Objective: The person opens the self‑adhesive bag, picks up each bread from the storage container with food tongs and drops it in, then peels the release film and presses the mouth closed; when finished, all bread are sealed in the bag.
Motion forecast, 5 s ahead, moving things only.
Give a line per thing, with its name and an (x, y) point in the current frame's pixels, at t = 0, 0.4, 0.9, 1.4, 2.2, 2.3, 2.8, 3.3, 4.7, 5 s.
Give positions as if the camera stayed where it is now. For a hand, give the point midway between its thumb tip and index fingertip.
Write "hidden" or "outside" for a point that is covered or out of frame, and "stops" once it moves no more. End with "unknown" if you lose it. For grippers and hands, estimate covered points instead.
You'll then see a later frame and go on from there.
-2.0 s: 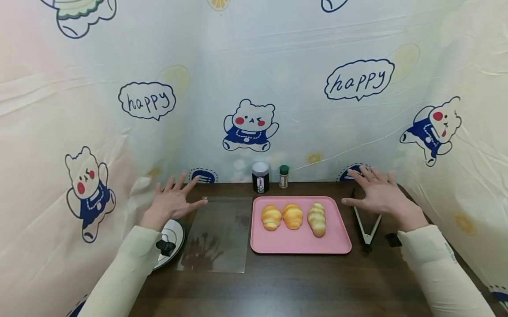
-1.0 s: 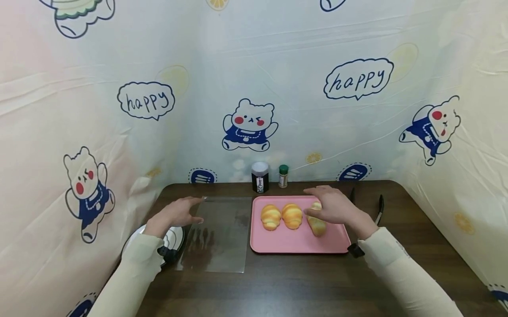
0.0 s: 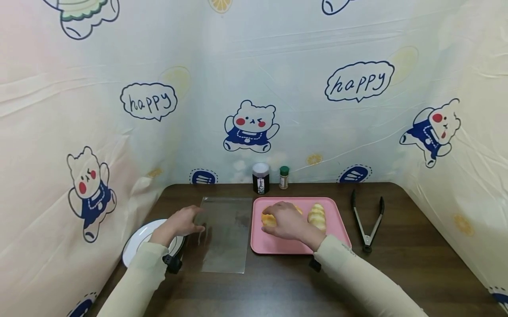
clear plastic bag: (217, 235) (217, 235) (217, 235) (217, 235) (219, 235) (219, 234) (219, 235) (220, 235) (233, 226) (235, 241)
left hand: (197, 221) (198, 225) (198, 226) (197, 228) (195, 232) (195, 232) (193, 225) (195, 220) (217, 216) (220, 218)
right hand: (255, 221) (245, 229) (239, 234) (234, 241) (236, 243) (235, 242) (237, 235) (247, 218) (262, 205) (263, 208)

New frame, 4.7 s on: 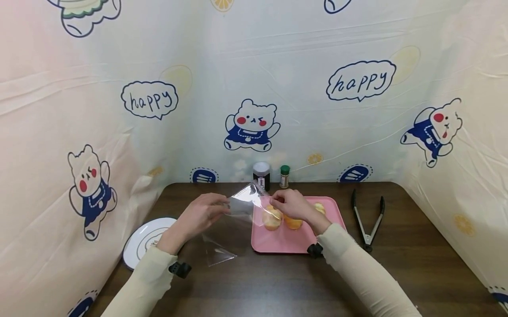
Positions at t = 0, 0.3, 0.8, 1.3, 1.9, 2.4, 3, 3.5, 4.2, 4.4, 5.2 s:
clear plastic bag: (234, 225) (236, 240) (240, 246) (243, 241) (241, 235) (237, 232) (235, 231) (234, 225) stops
left hand: (218, 215) (221, 217) (237, 211) (252, 212) (254, 213) (250, 212) (240, 215) (237, 211) (246, 217) stops
right hand: (263, 204) (264, 207) (262, 209) (255, 212) (255, 212) (257, 212) (262, 211) (264, 212) (262, 214) (262, 214) (279, 208)

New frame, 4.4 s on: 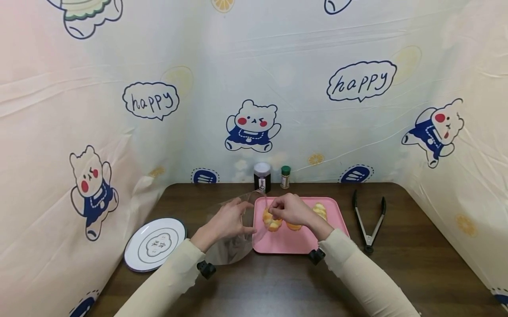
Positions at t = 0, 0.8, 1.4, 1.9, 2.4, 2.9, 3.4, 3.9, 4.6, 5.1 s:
black-tipped metal tongs: (369, 222) (369, 222) (369, 222) (369, 222) (369, 222) (367, 219) (366, 218) (366, 217) (368, 210) (360, 201)
right hand: (263, 214) (280, 208) (317, 202) (345, 208) (363, 222) (364, 219) (363, 227) (367, 220) (368, 216) (359, 206)

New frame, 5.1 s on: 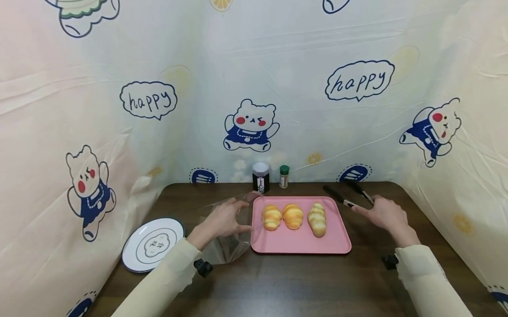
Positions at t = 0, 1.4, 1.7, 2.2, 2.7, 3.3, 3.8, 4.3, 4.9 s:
black-tipped metal tongs: (360, 201) (302, 213) (301, 214) (300, 216) (301, 215) (305, 208) (304, 201) (291, 207) (292, 211)
small golden croissant: (271, 217) (271, 217) (271, 217) (271, 217) (272, 217) (276, 208) (271, 199) (256, 209) (258, 215)
right hand: (358, 206) (299, 217) (297, 218) (296, 220) (297, 220) (307, 213) (308, 208) (293, 212) (295, 215)

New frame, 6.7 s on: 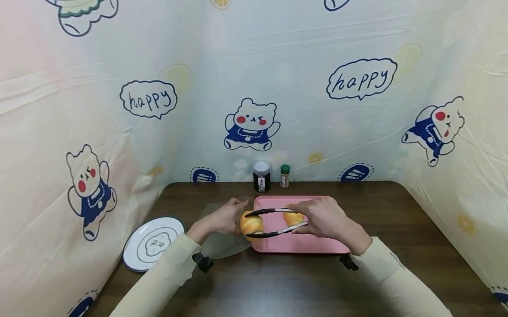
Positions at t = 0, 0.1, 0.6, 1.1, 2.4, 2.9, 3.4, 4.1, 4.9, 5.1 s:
black-tipped metal tongs: (283, 221) (284, 221) (283, 218) (283, 218) (284, 224) (281, 224) (279, 225) (278, 228) (271, 228) (271, 229)
small golden croissant: (252, 225) (252, 225) (255, 220) (254, 221) (250, 230) (247, 229) (246, 230) (244, 234) (235, 239) (235, 240)
left hand: (237, 218) (237, 219) (241, 217) (239, 217) (245, 218) (246, 218) (242, 218) (245, 217) (252, 218) (253, 219)
right hand: (282, 222) (282, 222) (281, 221) (282, 222) (282, 228) (278, 229) (278, 230) (279, 233) (270, 231) (270, 231)

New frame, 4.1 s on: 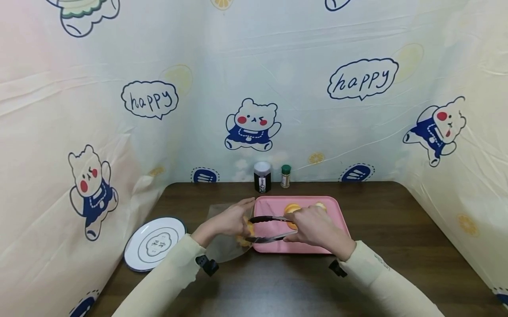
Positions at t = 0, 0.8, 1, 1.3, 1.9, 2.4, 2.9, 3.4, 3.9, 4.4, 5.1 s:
black-tipped metal tongs: (279, 228) (272, 229) (271, 229) (271, 229) (277, 229) (271, 232) (269, 233) (267, 232) (265, 230) (271, 229) (283, 222)
small golden croissant: (245, 234) (235, 239) (236, 240) (237, 241) (243, 237) (236, 243) (232, 244) (231, 242) (231, 242) (237, 242) (229, 237)
left hand: (246, 217) (253, 218) (254, 219) (253, 219) (248, 215) (255, 219) (257, 221) (257, 220) (253, 218) (251, 217) (239, 214)
right hand: (280, 233) (270, 231) (270, 231) (271, 232) (280, 235) (272, 236) (268, 236) (265, 236) (266, 235) (273, 233) (283, 226)

